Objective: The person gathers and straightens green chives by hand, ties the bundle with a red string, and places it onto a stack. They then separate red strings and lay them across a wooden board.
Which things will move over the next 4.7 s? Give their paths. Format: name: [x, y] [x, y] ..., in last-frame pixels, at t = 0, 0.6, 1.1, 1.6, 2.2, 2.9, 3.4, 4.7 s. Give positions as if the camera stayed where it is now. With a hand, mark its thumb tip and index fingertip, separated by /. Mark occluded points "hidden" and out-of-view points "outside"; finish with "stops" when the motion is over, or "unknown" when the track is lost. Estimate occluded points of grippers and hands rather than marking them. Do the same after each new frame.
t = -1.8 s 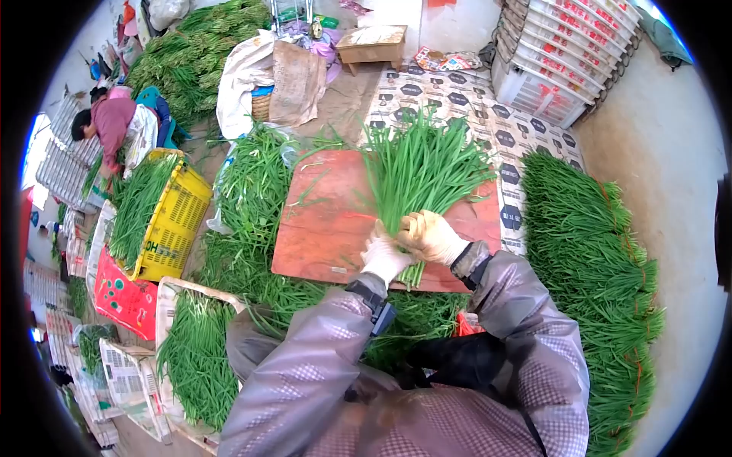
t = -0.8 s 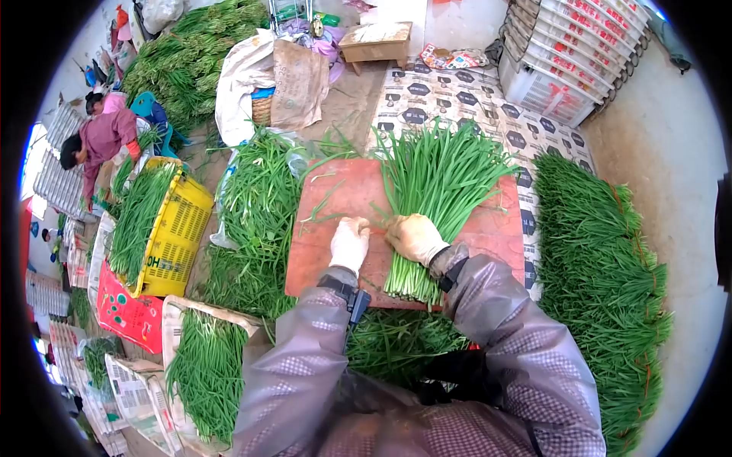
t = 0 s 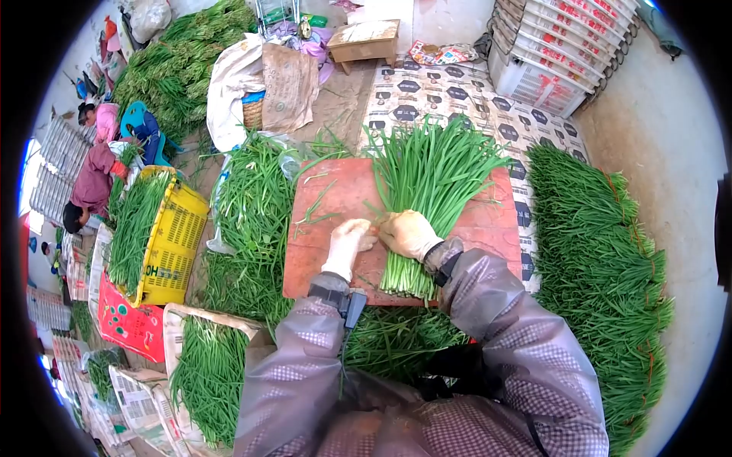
bundle of green chives: [426, 197] [425, 197] [430, 199] [438, 224] [427, 224] [473, 222] [376, 269] [384, 269]
red tie string: [379, 231] [384, 228] [393, 238] [371, 236] [345, 246] [367, 238] [332, 262] [352, 286]
left hand: [366, 227]/[369, 223] [366, 221]/[367, 217] [414, 251]/[395, 222] [372, 291]/[356, 223] [387, 259]/[376, 228] [394, 278]/[369, 228] [350, 295]/[340, 255] [336, 308]/[319, 256]
right hand: [382, 235]/[384, 230] [378, 239]/[378, 217] [386, 230]/[383, 232] [371, 245]/[366, 247] [347, 260]/[337, 261] [359, 207]/[350, 216] [316, 273]/[321, 285] [381, 307]/[358, 241]

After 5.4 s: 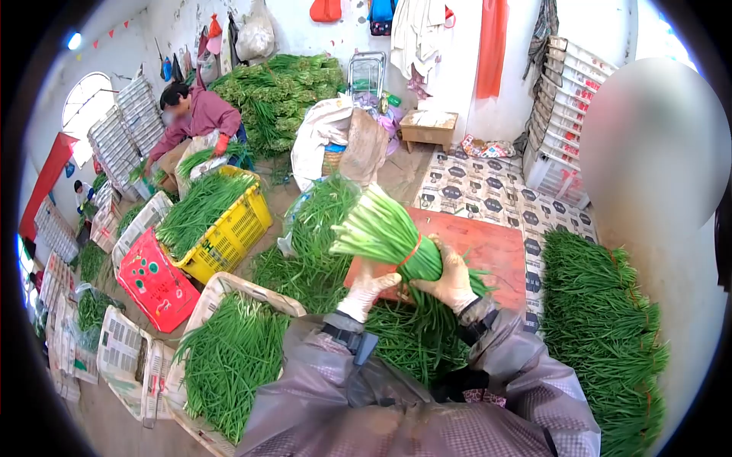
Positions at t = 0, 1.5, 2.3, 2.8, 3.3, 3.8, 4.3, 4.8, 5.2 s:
bundle of green chives: [414, 254] [414, 311] [422, 314] [370, 271] [339, 238] [352, 241] [333, 239] [327, 235] [358, 208]
red tie string: [411, 252] hidden hidden [364, 248] [314, 211] [337, 213] [294, 204] [293, 202] [348, 186]
single chive leaf: hidden hidden [455, 243] [553, 338] hidden hidden hidden hidden hidden
left hand: [399, 276]/[381, 241] [424, 324]/[418, 284] [427, 323]/[426, 286] [362, 262]/[352, 235] [313, 231]/[308, 211] [331, 235]/[325, 211] [295, 220]/[297, 202] [295, 213]/[299, 201] [338, 219]/[328, 178]
right hand: [414, 282]/[434, 236] [435, 279]/[417, 254] [435, 237]/[434, 237] [600, 229]/[590, 218] [414, 287]/[421, 258] [385, 277]/[398, 280] [426, 301]/[432, 306] [408, 314]/[414, 276] [412, 267]/[414, 227]

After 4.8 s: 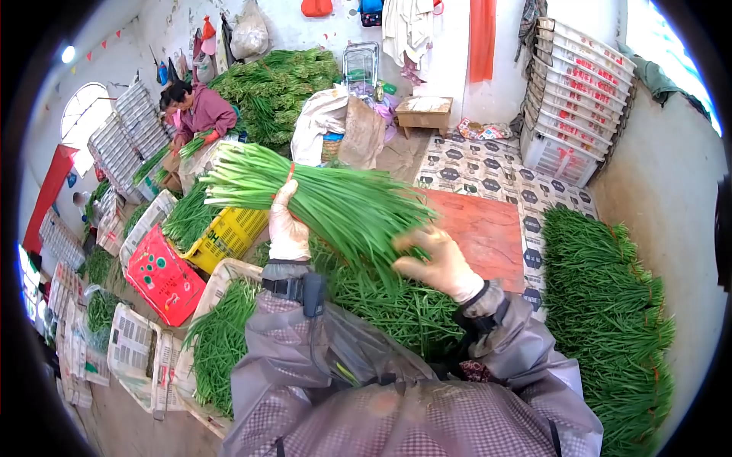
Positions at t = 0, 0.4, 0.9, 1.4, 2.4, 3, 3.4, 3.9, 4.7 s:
bundle of green chives: [323, 202] [348, 172] [334, 208] [322, 207] [331, 217] [332, 211] [334, 211] [337, 212] [334, 224]
red tie string: [291, 174] [338, 153] [323, 167] [305, 167] [287, 167] [302, 165] [307, 164] [313, 166] [275, 177]
left hand: [292, 182]/[297, 173] [328, 176]/[319, 145] [305, 187]/[319, 176] [295, 181]/[302, 169] [279, 182]/[292, 171] [292, 179]/[306, 168] [297, 179]/[311, 167] [302, 181]/[316, 171] [268, 190]/[285, 180]
right hand: [398, 268]/[403, 233] [403, 228]/[403, 192] [406, 251]/[395, 223] [361, 283]/[371, 280] [387, 238]/[386, 233] [389, 232]/[391, 229] [388, 236]/[385, 231] [382, 243]/[384, 235] [414, 241]/[411, 220]

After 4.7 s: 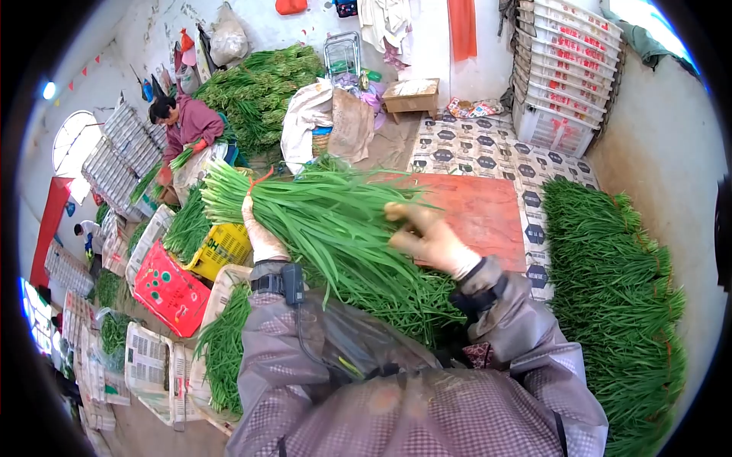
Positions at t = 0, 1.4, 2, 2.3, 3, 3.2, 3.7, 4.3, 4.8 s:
bundle of green chives: [315, 223] [312, 217] [317, 216] [321, 216] [315, 219] [314, 214] [299, 202] [459, 146] [515, 161]
red tie string: [254, 183] [246, 192] [250, 191] [255, 193] [242, 203] [243, 201] [256, 170] [513, 203] [558, 216]
left hand: [248, 197]/[265, 184] [239, 207]/[261, 191] [246, 203]/[267, 191] [249, 201]/[272, 189] [243, 212]/[265, 196] [241, 213]/[262, 197] [254, 187]/[268, 170] [503, 247]/[475, 136] [520, 248]/[519, 185]
right hand: [395, 232]/[391, 211] [443, 171]/[430, 189] [417, 172]/[418, 193] [399, 181]/[397, 196] [460, 144]/[449, 157] [400, 230]/[399, 198] [458, 208]/[459, 210] [491, 237]/[532, 167] [564, 274]/[590, 200]

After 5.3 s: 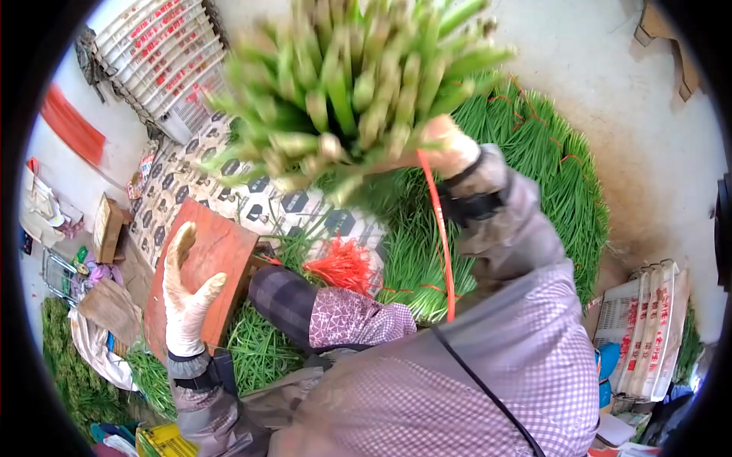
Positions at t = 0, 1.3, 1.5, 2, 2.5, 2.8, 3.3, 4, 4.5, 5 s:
bundle of green chives: [360, 114] [527, 267] [514, 286] [455, 249] stops
red tie string: [426, 160] [505, 317] [505, 313] [504, 304] [504, 304] hidden hidden hidden hidden hidden
left hand: [225, 279]/[187, 228] [178, 330]/[179, 322] [182, 331]/[182, 323] [182, 326]/[181, 318] [182, 341]/[180, 329] [174, 388]/[172, 381] [196, 378]/[182, 369] unknown
right hand: [397, 151]/[358, 84] [514, 303]/[500, 296] [495, 305]/[491, 303] [513, 241]/[508, 236] [472, 305]/[475, 284] [415, 250]/[418, 245] [346, 275]/[342, 268] [366, 286]/[367, 284] [373, 285]/[373, 285] [375, 283]/[375, 283]

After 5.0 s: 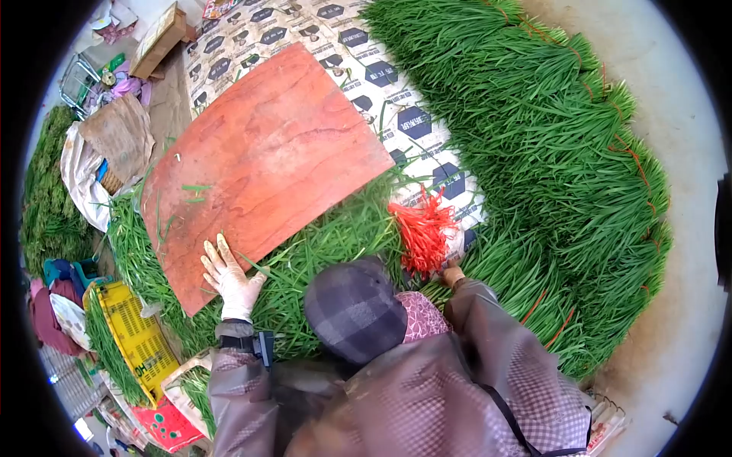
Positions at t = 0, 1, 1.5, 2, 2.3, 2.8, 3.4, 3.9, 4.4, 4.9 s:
few loose red strings: hidden hidden [444, 285] [469, 260] [342, 145] [202, 247] [210, 235] [168, 282] stops
right hand: [441, 263]/[439, 262] [425, 273]/[429, 273] [440, 275]/[435, 280] [470, 260]/[459, 256] [342, 173]/[321, 163] [206, 252]/[209, 264] [202, 225]/[198, 224] [160, 259]/[156, 261] [155, 268]/[149, 267] [154, 271]/[146, 271]

